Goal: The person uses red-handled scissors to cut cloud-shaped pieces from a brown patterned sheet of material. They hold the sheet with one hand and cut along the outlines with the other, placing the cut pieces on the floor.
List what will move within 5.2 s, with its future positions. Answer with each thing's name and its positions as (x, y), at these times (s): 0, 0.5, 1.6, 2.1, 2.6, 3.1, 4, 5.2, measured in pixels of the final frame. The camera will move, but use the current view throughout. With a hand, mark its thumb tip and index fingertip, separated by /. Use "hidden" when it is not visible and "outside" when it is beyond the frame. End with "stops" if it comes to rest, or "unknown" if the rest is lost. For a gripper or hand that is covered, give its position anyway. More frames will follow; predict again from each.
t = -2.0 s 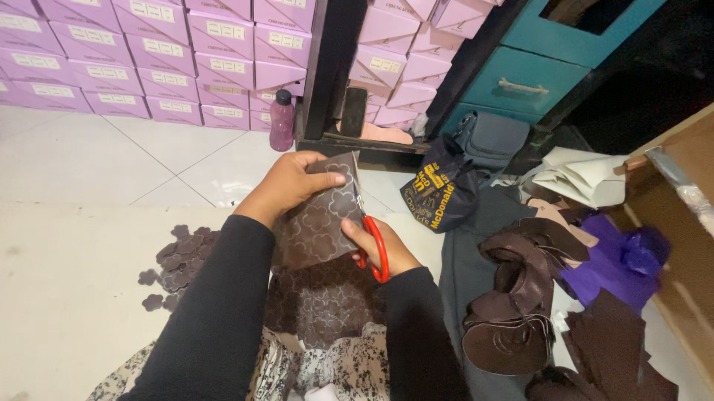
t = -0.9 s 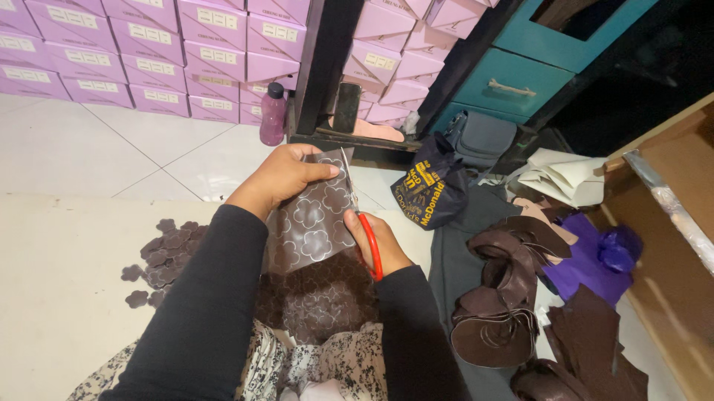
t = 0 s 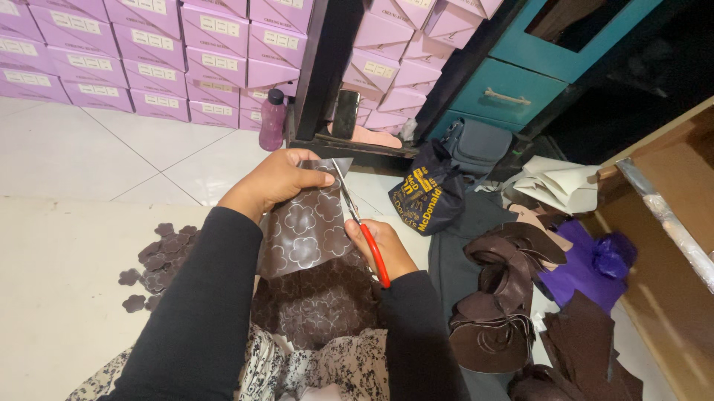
red-handled scissors: (361, 225) (367, 225) (421, 202) (451, 205) (388, 213) (353, 227) (368, 218) (369, 216)
brown sheet with flower outlines: (308, 222) (311, 211) (357, 174) (360, 186) (311, 135) (302, 113) (336, 122) (335, 121)
left hand: (331, 180)/(328, 174) (327, 160)/(323, 156) (351, 188)/(364, 185) (347, 201)/(352, 194) (317, 157)/(324, 159) (312, 145)/(322, 134) (334, 154)/(347, 150) (336, 155)/(348, 152)
right hand: (349, 223)/(359, 249) (359, 221)/(357, 245) (388, 202)/(395, 174) (414, 195)/(430, 195) (370, 205)/(366, 219) (337, 225)/(337, 243) (359, 212)/(351, 233) (359, 209)/(356, 237)

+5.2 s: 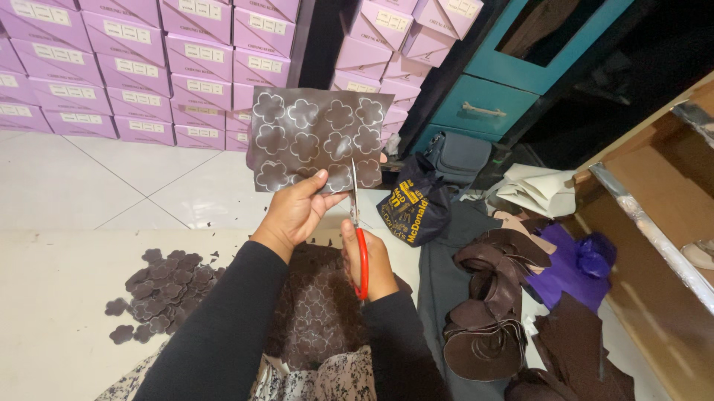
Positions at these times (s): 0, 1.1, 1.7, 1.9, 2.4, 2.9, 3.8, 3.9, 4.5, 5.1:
red-handled scissors: (358, 231) (367, 227) (370, 224) (371, 223) (369, 223) (375, 223) (367, 228) (360, 228) (348, 236) (348, 238)
brown sheet with flower outlines: (319, 139) (339, 151) (341, 155) (341, 154) (339, 153) (349, 159) (330, 182) (327, 180) (323, 188) (327, 195)
left hand: (322, 172)/(334, 168) (339, 183)/(350, 179) (340, 189)/(350, 187) (338, 190)/(349, 185) (335, 189)/(345, 188) (343, 196)/(352, 194) (294, 170)/(305, 162) (297, 165)/(304, 163) (313, 170)/(316, 168) (324, 181)/(322, 165)
right hand: (347, 224)/(346, 252) (359, 216)/(350, 242) (362, 214)/(353, 241) (364, 213)/(355, 242) (359, 211)/(353, 242) (367, 210)/(358, 239) (354, 226)/(360, 246) (350, 231)/(352, 249) (337, 235)/(344, 258) (337, 234)/(338, 262)

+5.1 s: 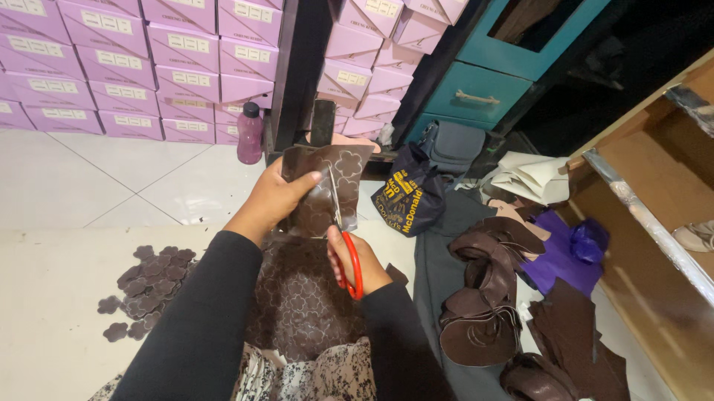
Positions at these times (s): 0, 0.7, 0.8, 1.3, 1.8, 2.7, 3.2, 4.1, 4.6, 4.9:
brown sheet with flower outlines: (321, 190) (331, 192) (332, 193) (332, 186) (336, 190) (331, 190) (329, 192) (324, 201) (319, 206) (321, 210)
left hand: (318, 176)/(316, 160) (329, 179)/(326, 164) (330, 181)/(326, 166) (331, 175)/(327, 164) (335, 180)/(333, 169) (330, 175)/(327, 166) (328, 177)/(324, 168) (328, 185)/(326, 178) (329, 191)/(330, 187) (332, 197)/(333, 194)
right hand: (333, 230)/(334, 258) (331, 226)/(330, 255) (331, 226)/(330, 254) (332, 218)/(329, 247) (337, 218)/(332, 246) (339, 220)/(335, 248) (337, 219)/(339, 248) (336, 220)/(338, 252) (338, 216)/(336, 248) (344, 214)/(339, 247)

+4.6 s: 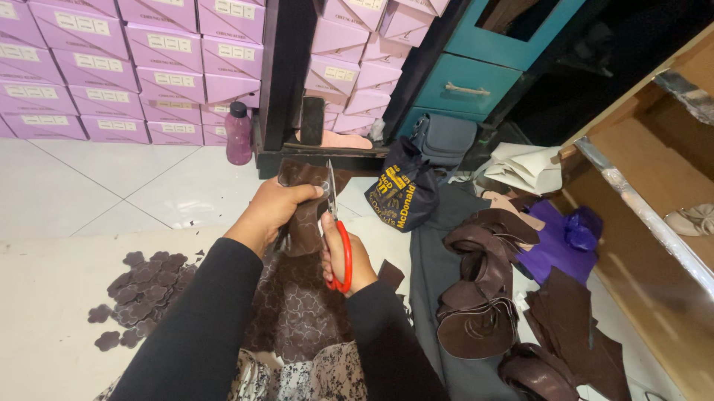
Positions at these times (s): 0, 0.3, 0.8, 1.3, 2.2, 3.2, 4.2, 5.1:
red-handled scissors: (338, 224) (341, 222) (347, 220) (359, 219) (366, 212) (330, 241) stops
brown sheet with flower outlines: (308, 205) (311, 209) (305, 217) (316, 214) (317, 175) (278, 139) (301, 153) (290, 150)
left hand: (317, 190)/(318, 185) (320, 196)/(322, 193) (321, 206)/(322, 204) (310, 190)/(316, 188) (300, 178)/(298, 171) (294, 172)/(282, 156) (309, 187)/(299, 163) (298, 178)/(292, 159)
right hand: (327, 214)/(327, 247) (333, 212)/(329, 245) (341, 208)/(335, 241) (330, 223)/(336, 220) (341, 220)/(343, 222) (316, 243)/(318, 261) (323, 233)/(322, 260) (318, 235)/(327, 263)

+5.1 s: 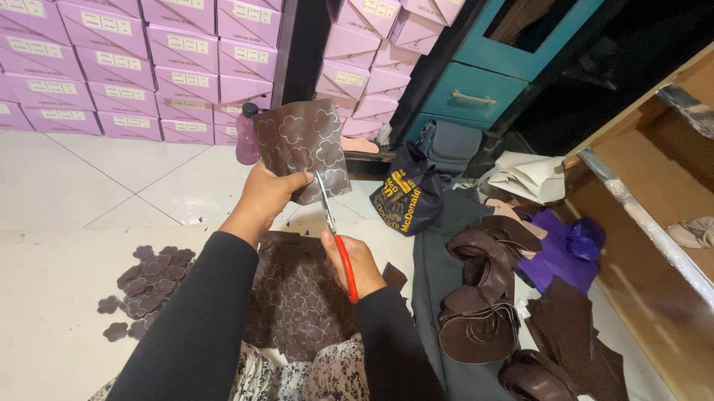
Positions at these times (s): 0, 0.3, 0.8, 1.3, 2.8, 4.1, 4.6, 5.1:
brown sheet with flower outlines: (302, 149) (301, 147) (312, 157) (320, 164) (318, 156) (314, 163) stops
left hand: (309, 176)/(303, 159) (308, 174)/(304, 162) (319, 186)/(316, 172) (321, 192)/(318, 176) (323, 185)/(321, 171) (320, 188)/(320, 177) stops

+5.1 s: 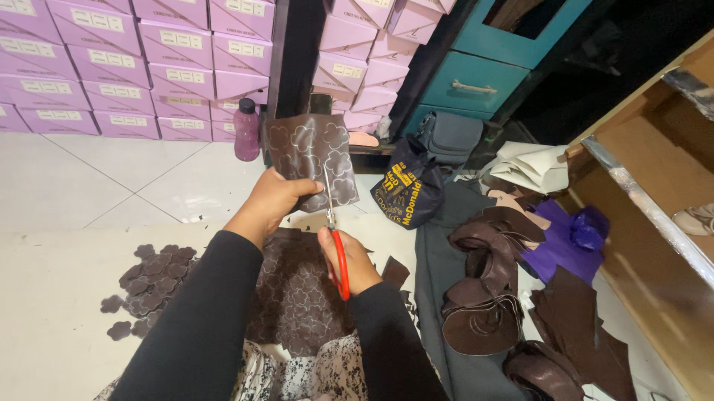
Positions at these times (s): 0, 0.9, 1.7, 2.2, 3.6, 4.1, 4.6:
brown sheet with flower outlines: (314, 160) (317, 161) (327, 168) (328, 177) (320, 181) (325, 188) (331, 190)
left hand: (318, 186)/(318, 176) (323, 189)/(323, 176) (327, 187)/(325, 175) (329, 195)/(331, 187) (320, 178)/(320, 166) (325, 185)/(325, 177) (332, 184)/(327, 172)

